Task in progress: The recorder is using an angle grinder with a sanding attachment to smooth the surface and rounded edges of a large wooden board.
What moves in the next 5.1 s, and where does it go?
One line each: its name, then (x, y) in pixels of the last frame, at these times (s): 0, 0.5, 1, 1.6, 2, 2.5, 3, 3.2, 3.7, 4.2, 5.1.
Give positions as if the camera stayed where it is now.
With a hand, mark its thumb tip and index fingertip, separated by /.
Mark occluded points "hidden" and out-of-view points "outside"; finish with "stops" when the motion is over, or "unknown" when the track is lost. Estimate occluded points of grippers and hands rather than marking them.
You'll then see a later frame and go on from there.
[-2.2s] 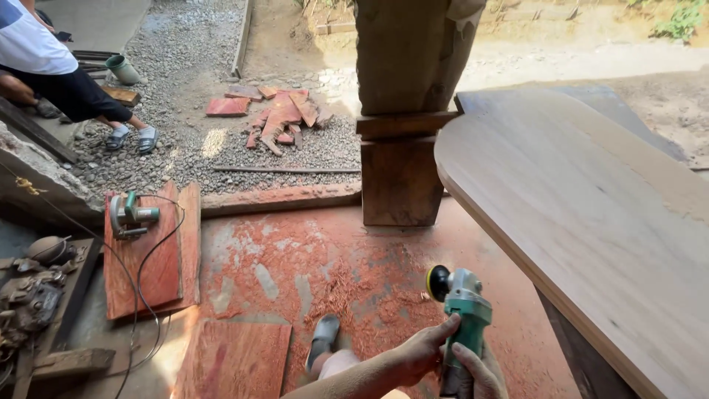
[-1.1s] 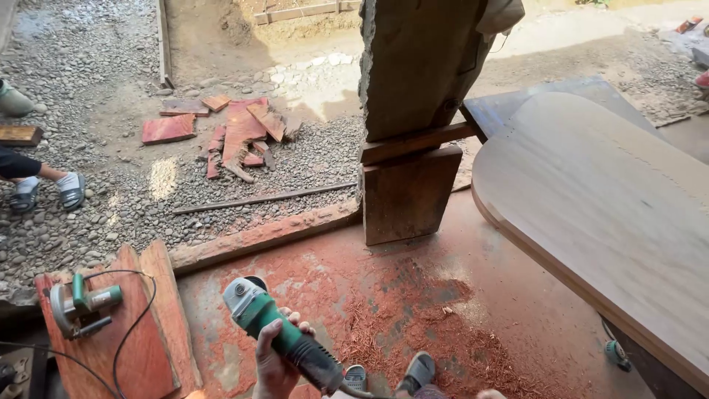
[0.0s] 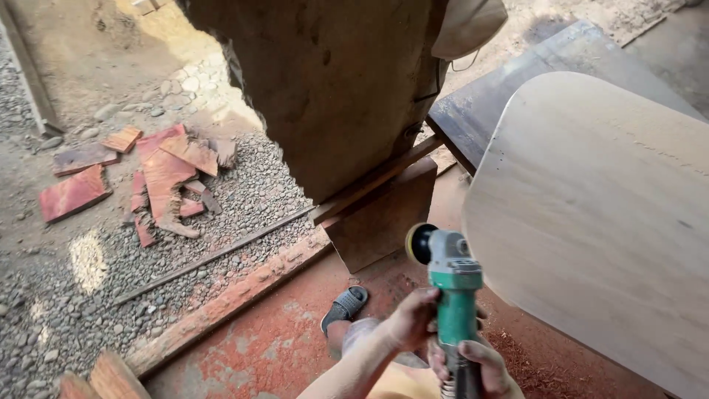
green angle grinder with sanding pad: (455, 295) (439, 261) (423, 246) (424, 203) (427, 197) (428, 211) (430, 241) (432, 253) (441, 276) (456, 304) (504, 355)
left hand: (434, 292)/(472, 295) (420, 238)/(452, 263) (406, 222)/(437, 248) (433, 216)/(429, 213) (434, 211)/(432, 208) (436, 226)/(432, 224) (443, 255)/(437, 251) (447, 269)/(439, 264) (461, 290)/(448, 281) (480, 319)/(466, 311) (535, 370)/(514, 356)
right hand: (465, 345)/(432, 331) (433, 296)/(411, 295) (401, 272)/(408, 267) (399, 227)/(425, 229) (398, 215)/(424, 224) (400, 231)/(430, 236) (412, 273)/(438, 266) (418, 290)/(443, 281) (434, 318)/(455, 305) (462, 351)/(479, 331) outside/(538, 378)

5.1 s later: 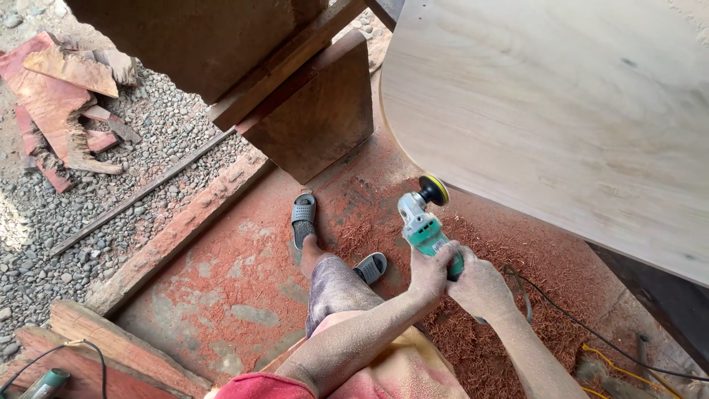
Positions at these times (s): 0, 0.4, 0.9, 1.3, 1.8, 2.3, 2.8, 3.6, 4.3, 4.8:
green angle grinder with sanding pad: (427, 236) (411, 240) (337, 140) (329, 79) (336, 68) (337, 97) (347, 133) (378, 190) (418, 223) (455, 242)
left hand: (454, 245)/(436, 235) (437, 251)/(425, 239) (353, 157)/(352, 158) (340, 94)/(341, 102) (345, 84)/(344, 94) (348, 114)/(352, 119) (363, 149)/(363, 150) (401, 202)/(392, 196) (444, 229)/(432, 223) (484, 247)/(461, 237)
right hand: (444, 279)/(460, 253) (420, 282)/(434, 261) (323, 190)/(357, 182) (303, 124)/(341, 124) (303, 108)/(341, 113) (314, 143)/(350, 138) (336, 186)/(367, 170) (384, 246)/(405, 220) (440, 272)/(446, 244) (487, 289)/(488, 256)

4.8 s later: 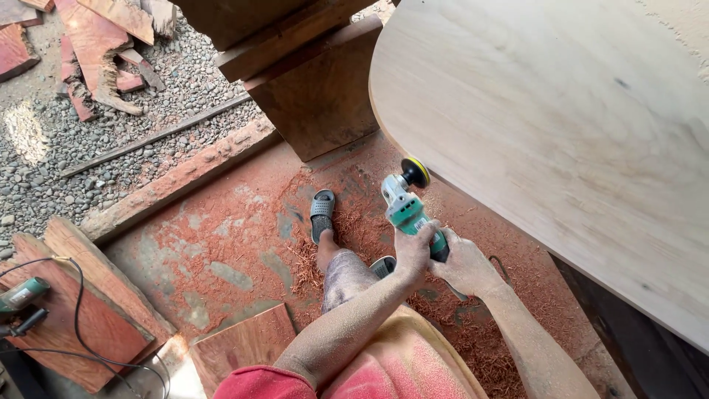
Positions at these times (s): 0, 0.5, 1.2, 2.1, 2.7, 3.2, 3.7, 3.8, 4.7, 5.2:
green angle grinder with sanding pad: (409, 216) (378, 207) (422, 236) (298, 63) outside (318, 20) outside outside (318, 56) (321, 103)
left hand: (434, 225)/(418, 215) (404, 218)/(394, 209) (444, 248)/(432, 237) (303, 76)/(305, 83) (336, 4)/(337, 19) (319, 34)/(326, 45) (341, 2)/(346, 19) (337, 5)/(342, 21) (323, 71)/(330, 79) (331, 116)/(336, 121)
right hand: (427, 263)/(438, 236) (395, 253)/(409, 226) (429, 285)/(443, 260) (274, 110)/(306, 107) (297, 23)/(326, 37) (276, 46)/(307, 58) (299, 13)/(329, 28) (296, 17)/(326, 32) (287, 95)/(319, 97) (302, 151)/(335, 138)

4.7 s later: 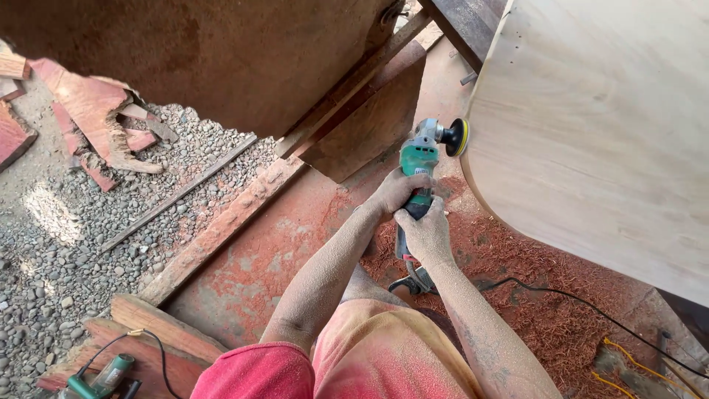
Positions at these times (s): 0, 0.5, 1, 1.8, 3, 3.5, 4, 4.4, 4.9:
green angle grinder with sanding pad: (419, 162) (432, 213) (462, 255) (525, 297) outside outside outside outside outside
left hand: (432, 182)/(432, 181) (451, 230)/(449, 225) (487, 270)/(483, 263) (549, 303)/(536, 292) outside outside unknown
right hand: (398, 214)/(424, 202) (427, 269)/(450, 242) (474, 311)/(488, 278) (559, 352)/(562, 315) outside outside outside outside outside

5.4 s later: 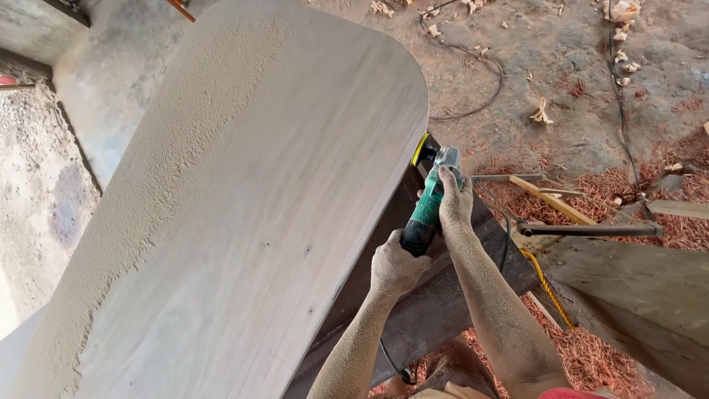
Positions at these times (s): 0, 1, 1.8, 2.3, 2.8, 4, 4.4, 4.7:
green angle grinder with sanding pad: (434, 193) (410, 238) (387, 279) (371, 306) (355, 334) (325, 396) outside outside
left hand: (426, 265)/(406, 243) (397, 308)/(381, 280) (374, 351)/(359, 316) (359, 379)/(344, 342) outside/(331, 373) outside outside outside
right hand: (443, 168)/(451, 170) (416, 214)/(427, 211) (393, 258)/(406, 251) (377, 287)/(393, 277) (361, 316)/(378, 303) (327, 380)/(348, 360) outside/(335, 385) (369, 390)/(382, 365)

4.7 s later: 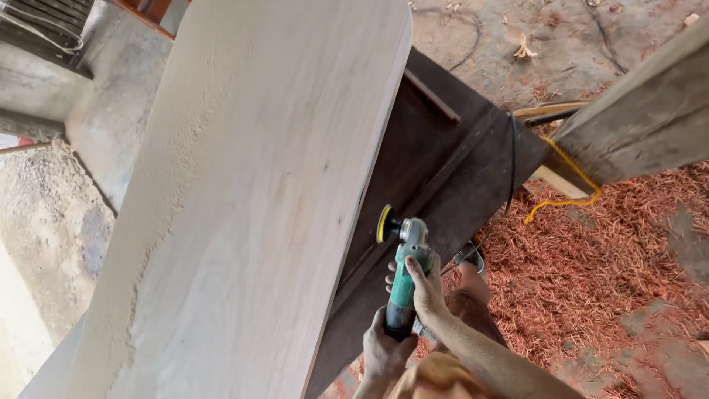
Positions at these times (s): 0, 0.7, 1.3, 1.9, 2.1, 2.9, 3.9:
green angle grinder with sanding pad: (407, 274) (457, 39) (448, 60) (436, 86) (431, 98) (417, 141) (397, 194)
left hand: (412, 331)/(396, 307) (477, 92)/(446, 89) (469, 109)/(435, 104) (448, 140)/(417, 127) (440, 155)/(412, 139) (420, 199)/(397, 181) (396, 255)/(375, 232)
right hand: (409, 256)/(418, 245) (448, 25)/(449, 33) (442, 47)/(444, 53) (431, 73)/(437, 75) (426, 85)/(432, 88) (413, 129)/(420, 128) (394, 183)/(402, 179)

